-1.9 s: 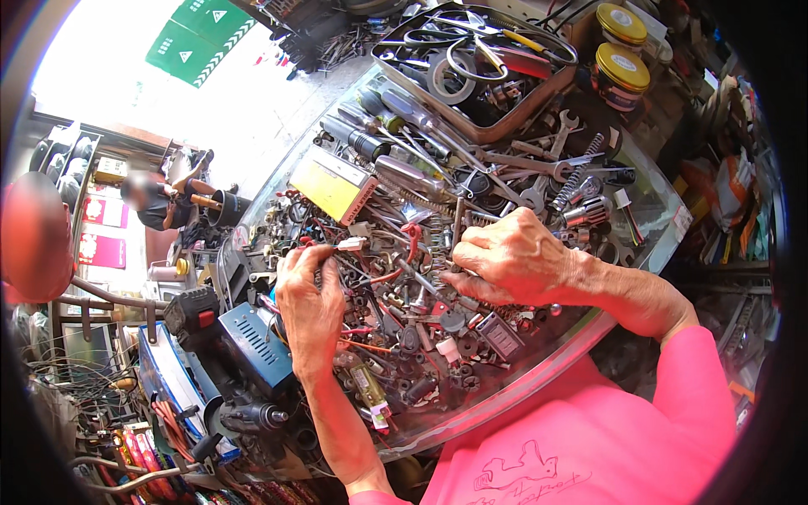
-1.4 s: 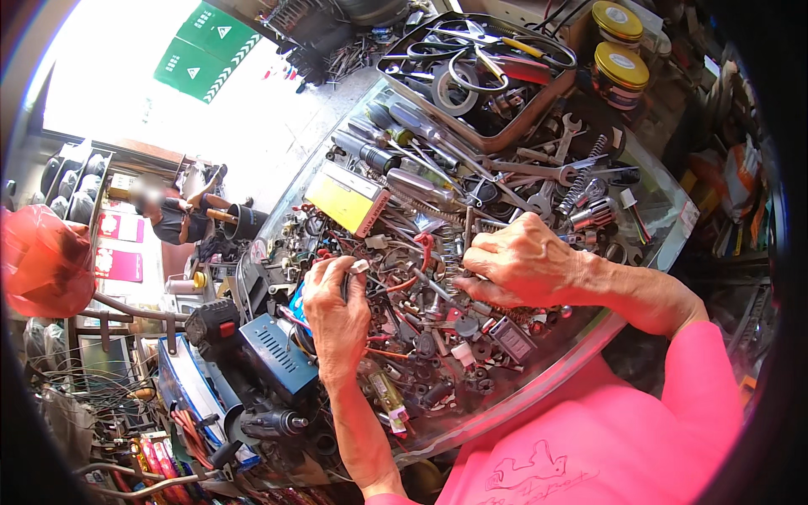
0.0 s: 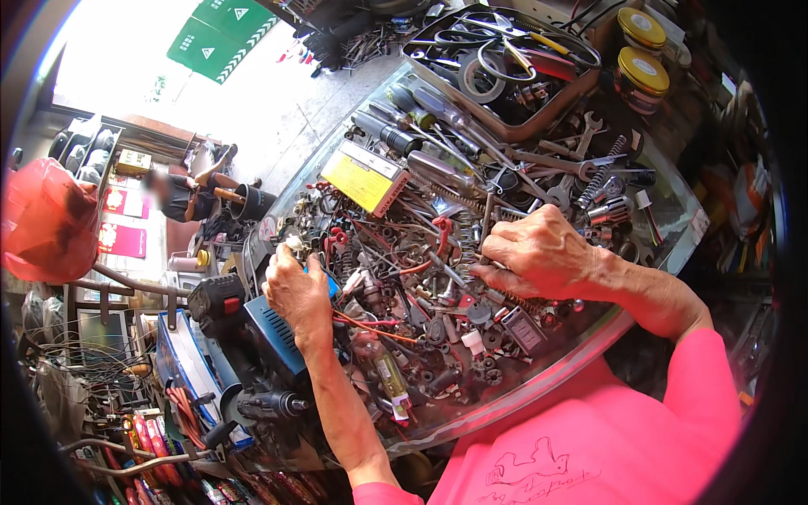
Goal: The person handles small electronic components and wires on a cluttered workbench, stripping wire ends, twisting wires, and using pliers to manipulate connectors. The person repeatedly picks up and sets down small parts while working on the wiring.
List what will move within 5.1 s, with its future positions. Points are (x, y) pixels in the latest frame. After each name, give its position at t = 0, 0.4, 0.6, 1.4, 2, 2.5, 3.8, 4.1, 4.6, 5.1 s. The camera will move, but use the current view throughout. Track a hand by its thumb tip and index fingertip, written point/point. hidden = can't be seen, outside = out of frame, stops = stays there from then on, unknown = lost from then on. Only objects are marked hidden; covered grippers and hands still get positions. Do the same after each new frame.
yellow cardboard parts box: (365, 177) (366, 176) (361, 178) (420, 138) stops
metal sleeve tube: hidden hidden hidden hidden hidden hidden hidden hidden (364, 279) (321, 273)
left hand: (308, 259)/(290, 251) (362, 194)/(332, 189) (371, 187)/(335, 188) (403, 164)/(380, 153) (367, 282)/(366, 273) (400, 342)/(396, 333) (436, 302)/(433, 291) (451, 303)/(443, 283) (375, 285)/(361, 267) (317, 284)/(317, 269)
right hand: (482, 273)/(500, 257) (480, 273)/(501, 256) (476, 274)/(499, 257) (481, 272)/(503, 255) (482, 271)/(503, 255) (482, 270)/(503, 252) (489, 232)/(490, 221) (488, 236)/(488, 228) (369, 265)/(372, 248) (345, 275)/(361, 255)

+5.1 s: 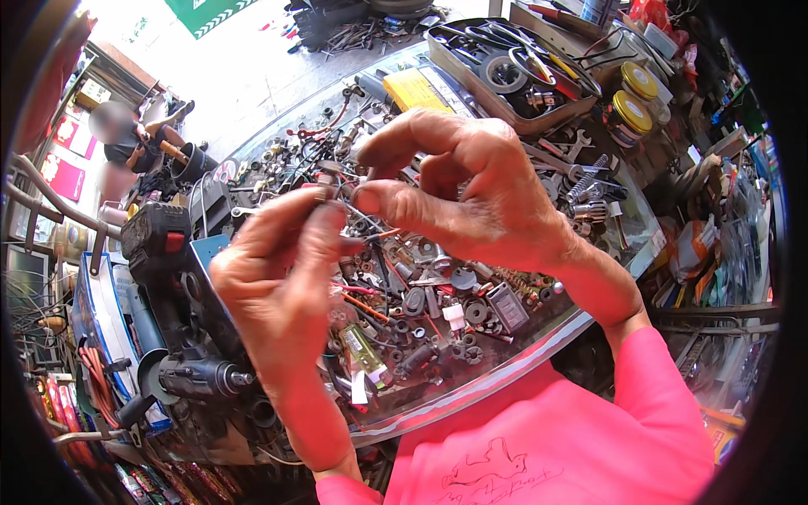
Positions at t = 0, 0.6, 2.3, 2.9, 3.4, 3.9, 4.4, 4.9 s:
metal sleeve tube: (331, 193) (229, 179) (354, 208) (362, 212) hidden hidden hidden hidden
left hand: (326, 205)/(324, 190) (242, 204)/(251, 191) (362, 223)/(355, 198) (360, 211)/(352, 189) (387, 239)/(377, 228) (424, 298)/(417, 278) (418, 284)/(416, 272) (379, 248)/(372, 248)
right hand: (377, 192)/(386, 182) (419, 276)/(423, 268) (410, 171)/(397, 154) (385, 201)/(399, 200) (471, 148)/(473, 127) (492, 139)/(491, 116) (486, 151)/(484, 132) (463, 222)/(467, 212)

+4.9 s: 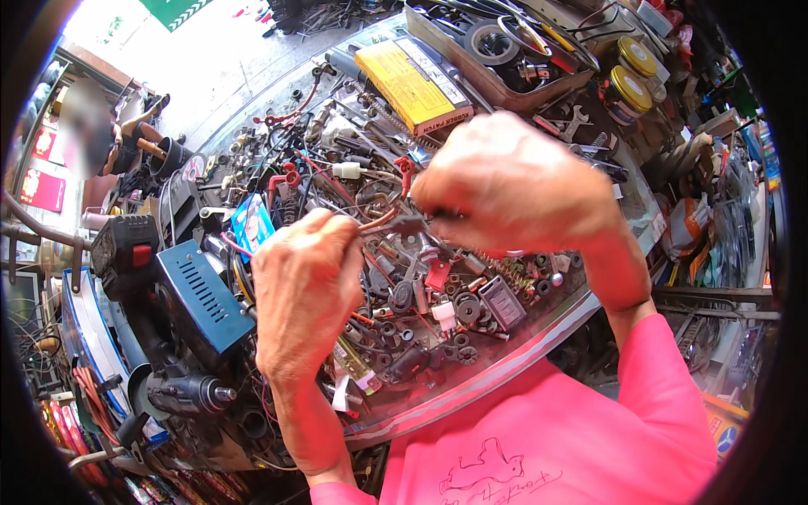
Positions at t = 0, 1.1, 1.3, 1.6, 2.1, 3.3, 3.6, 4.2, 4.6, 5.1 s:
metal sleeve tube: hidden hidden hidden hidden hidden (333, 198) (332, 199) (330, 201) (348, 216) (329, 203)
small metal bolt: hidden hidden hidden hidden hidden (344, 169) (344, 185) (341, 187) stops
left hand: (356, 246)/(348, 246) (335, 239)/(319, 242) (338, 245)/(324, 241) (371, 265)/(371, 255) (381, 291)/(383, 279) (300, 200)/(330, 183) (298, 200)/(336, 207) (308, 215)/(323, 192) (325, 223)/(328, 188) (305, 209)/(317, 187)
right hand: (449, 213)/(454, 201) (417, 261)/(416, 252) (417, 281)/(426, 271) (431, 307)/(436, 301) (424, 304)/(430, 297) (364, 186)/(348, 158) (360, 200)/(336, 168) (362, 197)/(346, 163) (343, 195)/(388, 192) (362, 208)/(354, 172)

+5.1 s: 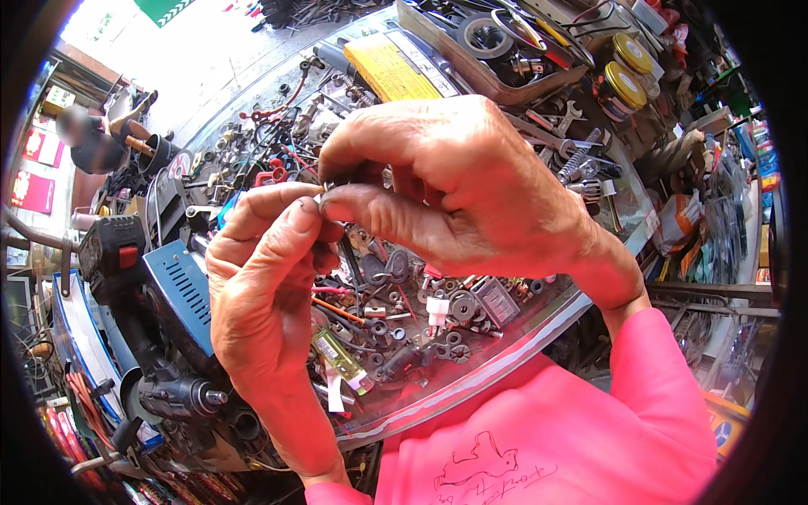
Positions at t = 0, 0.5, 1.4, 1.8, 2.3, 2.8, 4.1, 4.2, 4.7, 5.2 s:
metal sleeve tube: (317, 202) (309, 203) (334, 214) (308, 196) (306, 203) (303, 190) (330, 208) (338, 212) (350, 204) (342, 204)
left hand: (292, 208)/(304, 185) (287, 202)/(307, 201) (332, 220)/(312, 183) (292, 213)/(288, 186) (292, 216)/(284, 197) (287, 209)/(285, 185) (321, 219)/(307, 196) (329, 218)/(313, 195) (336, 214)/(327, 193) (329, 211)/(322, 191)
right hand: (352, 207)/(343, 169) (351, 214)/(347, 168) (332, 192)/(368, 181) (336, 206)/(352, 178) (328, 200)/(358, 176) (341, 193)/(369, 179) (345, 194)/(373, 193) (343, 188)/(385, 196) (355, 184)/(397, 203) (353, 186)/(387, 193)

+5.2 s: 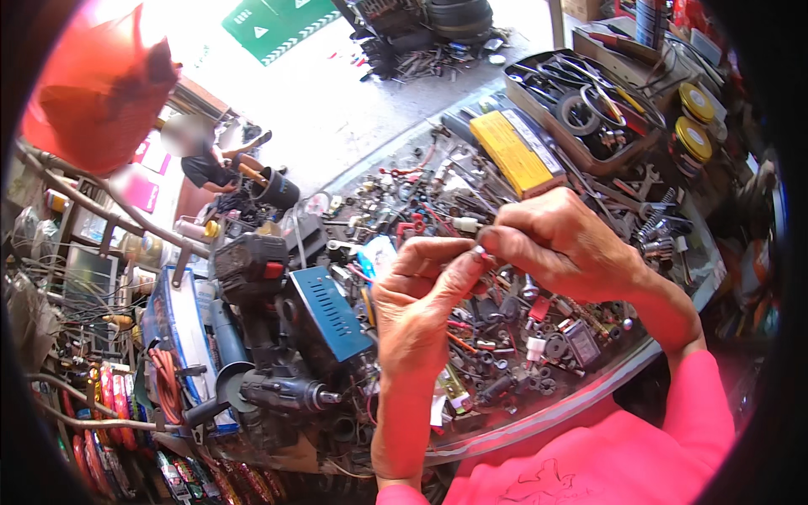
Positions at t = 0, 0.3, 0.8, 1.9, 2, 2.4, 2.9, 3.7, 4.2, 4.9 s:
metal sleeve tube: (480, 252) (467, 255) (465, 252) (376, 237) (379, 238) (372, 238) (376, 239) (375, 236) (366, 241) (351, 244)
left hand: (472, 256)/(465, 242) (460, 258)/(451, 245) (457, 259)/(448, 242) (344, 242)/(381, 222) (346, 239)/(384, 221) (343, 241)/(380, 222) (347, 241)/(386, 223) (346, 237)/(388, 223) (339, 242)/(377, 227) (326, 243)/(363, 229)
right hand: (491, 241)/(509, 248) (487, 246)/(491, 237) (484, 236)/(491, 236) (545, 210)/(550, 196) (529, 238)/(533, 226) (522, 261)/(524, 252) (524, 288)/(527, 279) (503, 348)/(506, 336) (490, 350)/(488, 336) (505, 275)/(503, 265)

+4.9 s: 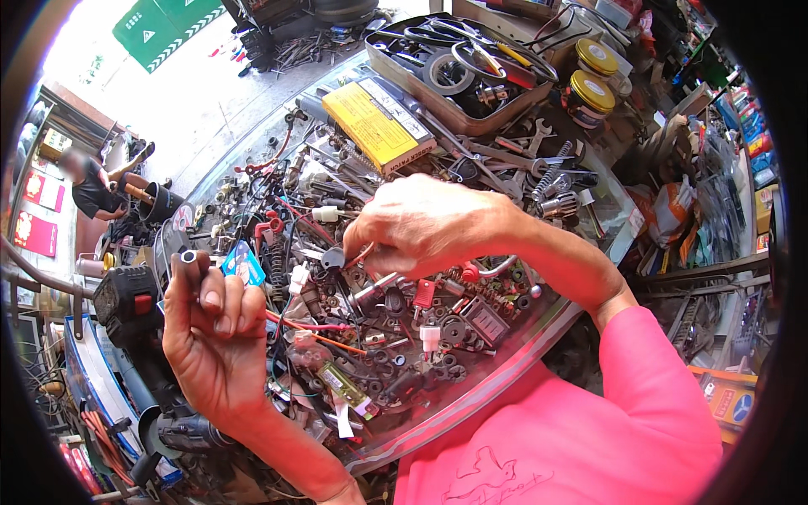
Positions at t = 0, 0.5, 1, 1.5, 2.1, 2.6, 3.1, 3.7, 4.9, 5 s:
metal sleeve tube: (191, 266) (192, 268) (201, 266) (234, 253) (233, 256) (119, 313) (125, 315) (116, 326) stops
blue blister packet: (242, 264) (242, 264) (242, 264) (242, 264) (242, 264) (242, 264) (217, 298) (189, 323) stops
left hand: (168, 270)/(198, 247) (170, 273)/(198, 246) (176, 268)/(207, 245) (209, 267)/(218, 234) (210, 270)/(214, 237) (107, 325)/(112, 311) (109, 328)/(115, 309) (101, 335)/(105, 318) (100, 339)/(103, 320) (99, 342)/(101, 320)
right hand: (378, 265)/(376, 253) (406, 220)/(402, 207) (405, 233)/(410, 226) (384, 243)/(384, 238) (418, 239)/(409, 219) (348, 254)/(324, 223) (279, 295)/(253, 276) (321, 269)/(299, 246) (353, 202)/(351, 192) (367, 193)/(368, 183)

